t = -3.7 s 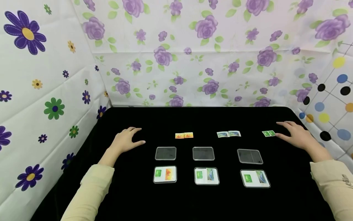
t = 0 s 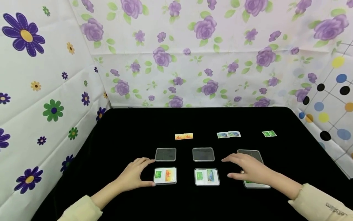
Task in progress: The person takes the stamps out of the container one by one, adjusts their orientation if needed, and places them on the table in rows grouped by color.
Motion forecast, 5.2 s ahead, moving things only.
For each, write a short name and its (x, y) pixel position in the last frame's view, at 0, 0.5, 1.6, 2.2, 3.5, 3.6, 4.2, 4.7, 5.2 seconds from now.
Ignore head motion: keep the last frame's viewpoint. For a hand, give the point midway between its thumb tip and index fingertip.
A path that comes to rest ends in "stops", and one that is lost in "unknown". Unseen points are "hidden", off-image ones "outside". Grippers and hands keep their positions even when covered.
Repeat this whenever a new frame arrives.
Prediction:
right hand: (222, 166) (207, 171) (175, 176) (165, 173) (155, 172) stops

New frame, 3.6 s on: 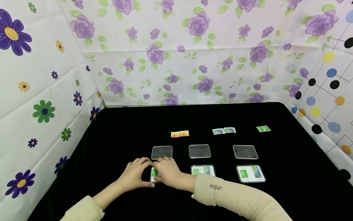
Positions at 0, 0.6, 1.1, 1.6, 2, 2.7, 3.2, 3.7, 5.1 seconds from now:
small green stamp: (154, 173) (155, 173) (154, 174) (156, 171) (156, 171) (162, 174) (169, 178) (180, 176) (217, 154)
right hand: (152, 170) (152, 171) (153, 172) (153, 169) (154, 170) (160, 173) (167, 177) (179, 176) (215, 154)

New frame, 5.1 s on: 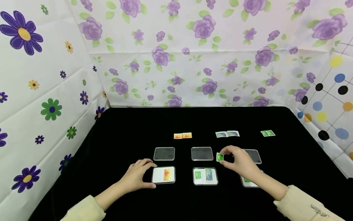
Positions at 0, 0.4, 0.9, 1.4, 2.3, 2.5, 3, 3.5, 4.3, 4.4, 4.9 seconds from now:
small green stamp: (220, 157) (227, 150) (236, 142) (246, 135) (256, 129) (258, 129) (258, 132) stops
right hand: (218, 157) (225, 150) (235, 143) (243, 135) (253, 129) (255, 129) (255, 133) stops

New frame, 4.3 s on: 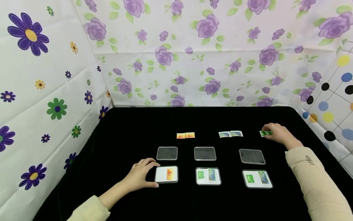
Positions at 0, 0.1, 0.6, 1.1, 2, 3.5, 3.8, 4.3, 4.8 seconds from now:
right hand: (259, 134) (259, 134) (259, 133) (259, 133) (265, 134) (264, 138) (258, 140) (251, 141) (244, 141)

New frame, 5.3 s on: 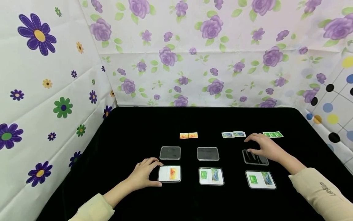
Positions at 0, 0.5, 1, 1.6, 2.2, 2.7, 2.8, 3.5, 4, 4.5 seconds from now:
right hand: (242, 145) (234, 149) (225, 152) (217, 155) (205, 164) (195, 166) (193, 166) (182, 171) (175, 172) (173, 172)

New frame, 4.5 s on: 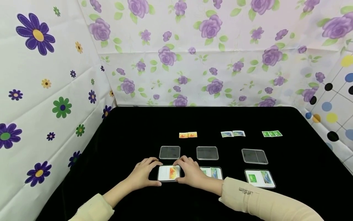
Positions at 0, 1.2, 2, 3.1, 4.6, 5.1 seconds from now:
orange and yellow stamp: (173, 173) (173, 173) (173, 173) (173, 170) (179, 150) (174, 142)
right hand: (173, 171) (172, 172) (172, 172) (173, 165) (178, 145) (173, 138)

